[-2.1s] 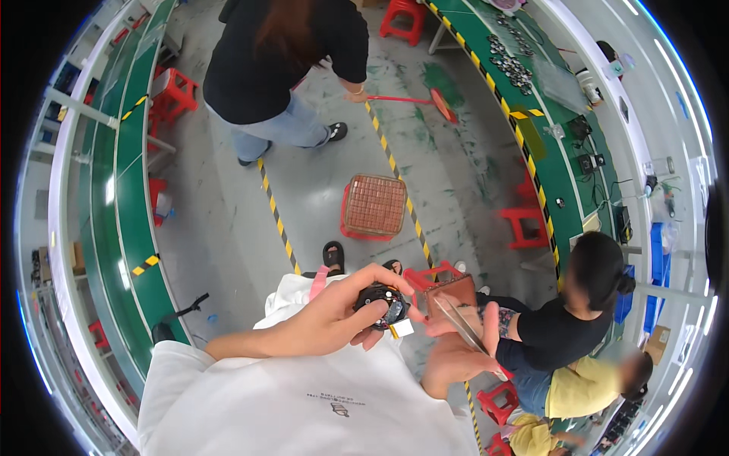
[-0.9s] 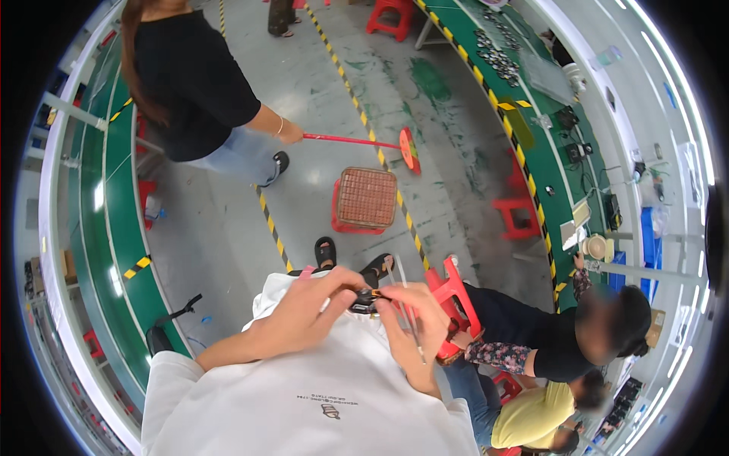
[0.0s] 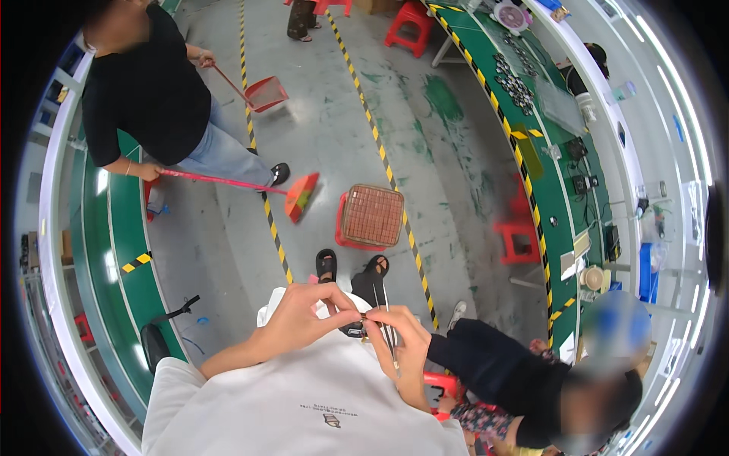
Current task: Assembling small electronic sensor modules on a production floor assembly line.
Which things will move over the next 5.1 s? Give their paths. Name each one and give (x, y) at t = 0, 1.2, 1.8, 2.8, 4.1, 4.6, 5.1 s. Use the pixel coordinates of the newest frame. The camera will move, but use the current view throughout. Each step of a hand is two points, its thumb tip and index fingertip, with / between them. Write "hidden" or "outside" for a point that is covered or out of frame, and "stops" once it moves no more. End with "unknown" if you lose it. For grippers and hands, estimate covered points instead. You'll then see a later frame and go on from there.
metal tweezers: (387, 323) (544, 222) (524, 189) (548, 189) (556, 191) (557, 163) (555, 164)
round black sensor module with battery: (355, 326) (531, 207) (520, 181) (536, 164) (534, 164) (541, 158) (539, 157)
left hand: (353, 317)/(356, 310) (530, 202)/(528, 199) (511, 151)/(510, 152) (532, 164)/(540, 162) (529, 162)/(537, 163) (540, 157)/(543, 160) (540, 157)/(542, 160)
right hand: (368, 326)/(373, 315) (535, 210)/(538, 205) (524, 184)/(524, 184) (546, 186)/(547, 187) (553, 189)/(551, 190) (558, 163)/(551, 162) (555, 161)/(548, 162)

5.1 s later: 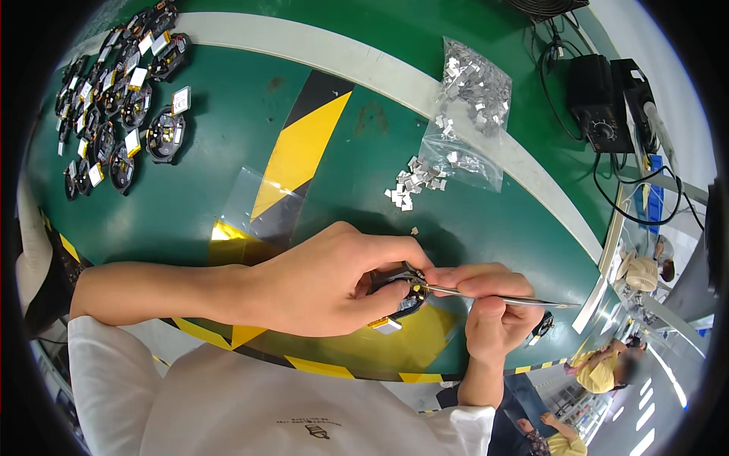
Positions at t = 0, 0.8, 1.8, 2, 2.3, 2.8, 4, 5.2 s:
metal tweezers: (501, 299) (485, 310) (483, 321) (482, 325) (503, 311) (516, 316) hidden (350, 332)
round black sensor module with battery: (399, 291) (380, 299) (372, 307) (371, 309) (365, 312) (361, 291) hidden (329, 296)
left hand: (400, 294)/(418, 282) (385, 296)/(409, 288) (394, 305)/(405, 296) (393, 307)/(405, 299) (375, 309)/(400, 314) (386, 296)/(406, 305) (337, 226)/(345, 201) (322, 283)/(328, 264)
right hand: (493, 303)/(460, 284) (439, 311)/(437, 289) (441, 324)/(433, 299) (429, 328)/(433, 301) (503, 321)/(478, 291) (497, 302)/(493, 281) (379, 273)/(391, 267) (354, 335)/(365, 312)

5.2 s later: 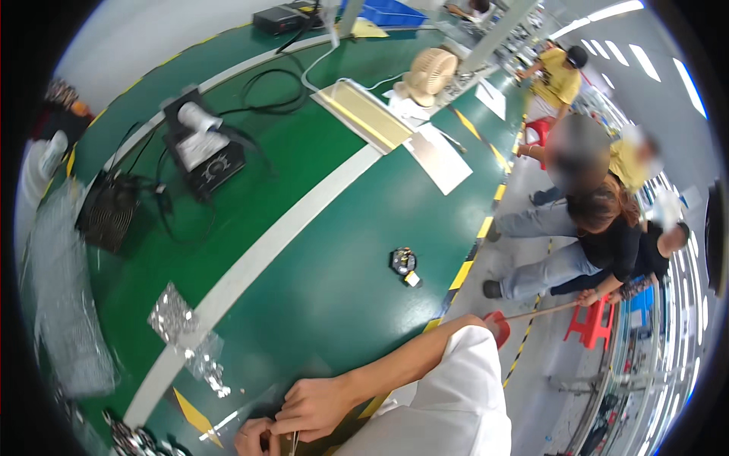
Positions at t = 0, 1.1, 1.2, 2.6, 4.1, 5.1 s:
metal tweezers: (294, 442) (302, 379) (310, 391) (276, 372) (286, 414) (290, 418)
round black sensor module with battery: (269, 440) (368, 275) stops
left hand: (274, 433)/(267, 423) outside outside (255, 445)/(242, 405) (268, 448)/(241, 415) (255, 442)/(235, 416)
right hand: (303, 438)/(283, 431) (282, 370)/(266, 365) (284, 379)/(268, 376) (265, 373)/(263, 378) (274, 421)/(265, 416) (273, 420)/(263, 418)

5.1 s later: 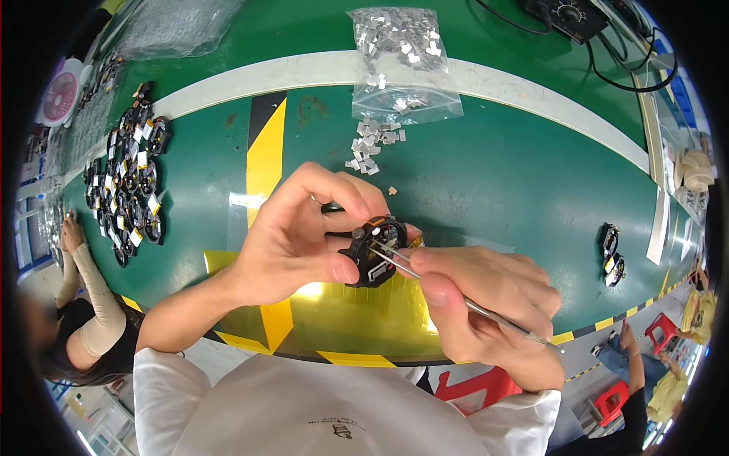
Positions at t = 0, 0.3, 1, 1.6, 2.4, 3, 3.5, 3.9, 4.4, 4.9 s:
metal tweezers: (461, 296) (459, 295) (473, 292) (468, 300) (518, 253) (435, 249) (443, 267) (422, 233) (424, 248) (512, 266)
round black sensor module with battery: (377, 251) (376, 248) (375, 249) (375, 250) (387, 248) (402, 238) (408, 255) (379, 259) (383, 262) (367, 255)
right hand: (411, 271)/(423, 258) (411, 270)/(421, 256) (418, 265)/(433, 249) (417, 270)/(426, 257) (510, 247)/(487, 235) (407, 240)/(420, 226) (415, 248)/(418, 231) (406, 242)/(407, 228) (403, 251)/(401, 233) (561, 234)/(466, 224)

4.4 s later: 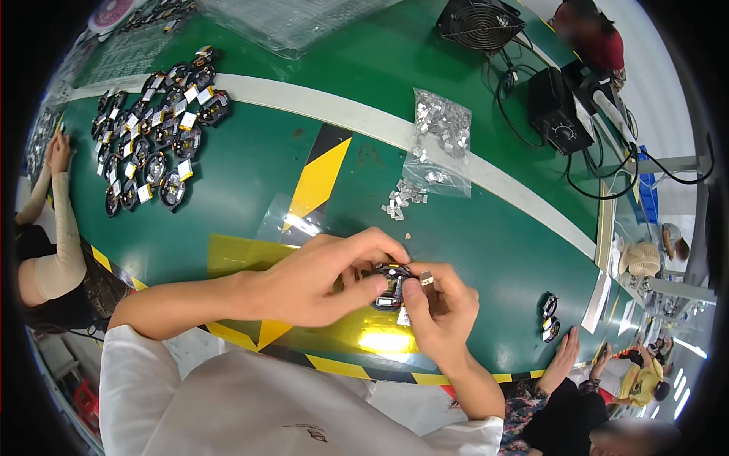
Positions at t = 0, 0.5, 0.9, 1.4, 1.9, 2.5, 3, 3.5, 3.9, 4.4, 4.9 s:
metal tweezers: (420, 283) (483, 301) (452, 303) (444, 310) (444, 312) (423, 324) (482, 291) (495, 283) (523, 295) (472, 240) (403, 235)
round black sensor module with battery: (549, 304) (549, 304) (549, 304) (549, 304) (549, 304) (549, 304) (549, 304) (549, 304) (549, 304) (445, 241) (380, 234)
round black sensor module with battery: (391, 286) (377, 277) (370, 285) (371, 287) (369, 289) (356, 283) (367, 278) (375, 277) (377, 282) (373, 298) (377, 300)
left hand: (380, 282)/(400, 261) (369, 270)/(394, 262) (367, 280)/(388, 274) (366, 279)/(386, 275) (365, 281)/(386, 278) (351, 264)/(369, 267) (367, 265)/(382, 268) (368, 274)/(391, 264) (367, 289)/(394, 270) (357, 306)/(384, 283) (336, 222)/(339, 181)
right hand: (403, 282)/(406, 268) (520, 283)/(454, 271) (426, 300)/(436, 278) (411, 305)/(418, 285) (414, 305)/(417, 286) (390, 312)/(395, 295) (454, 285)/(454, 270) (478, 270)/(477, 258) (517, 273)/(517, 262) (466, 248)/(476, 244) (396, 244)/(416, 236)

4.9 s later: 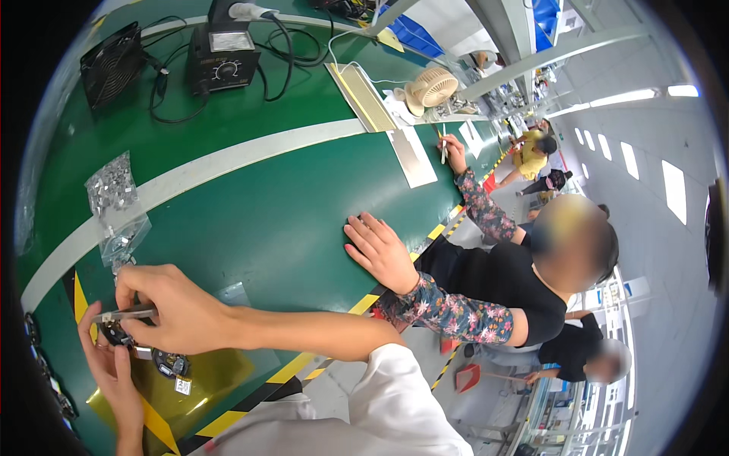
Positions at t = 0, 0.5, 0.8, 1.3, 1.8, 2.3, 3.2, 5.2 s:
metal tweezers: (125, 315) (196, 280) (175, 308) (176, 322) (173, 317) (170, 329) (173, 343) (162, 315)
round black sensor module with battery: (117, 329) (106, 357) (107, 358) (104, 360) (98, 360) (93, 361) (112, 373) (84, 356)
left hand: (116, 339)/(98, 308) (147, 344)/(143, 318) (145, 347)/(147, 327) (144, 346)/(141, 325) (139, 344)/(136, 324) (135, 345)/(134, 324) (146, 361)/(151, 343) (129, 342)/(123, 312)
right hand: (129, 325)/(132, 306) (197, 238)/(180, 282) (167, 317)/(157, 304) (167, 331)/(153, 320) (165, 329)/(156, 318) (166, 341)/(150, 330) (170, 365)/(161, 350) (162, 333)/(152, 312)

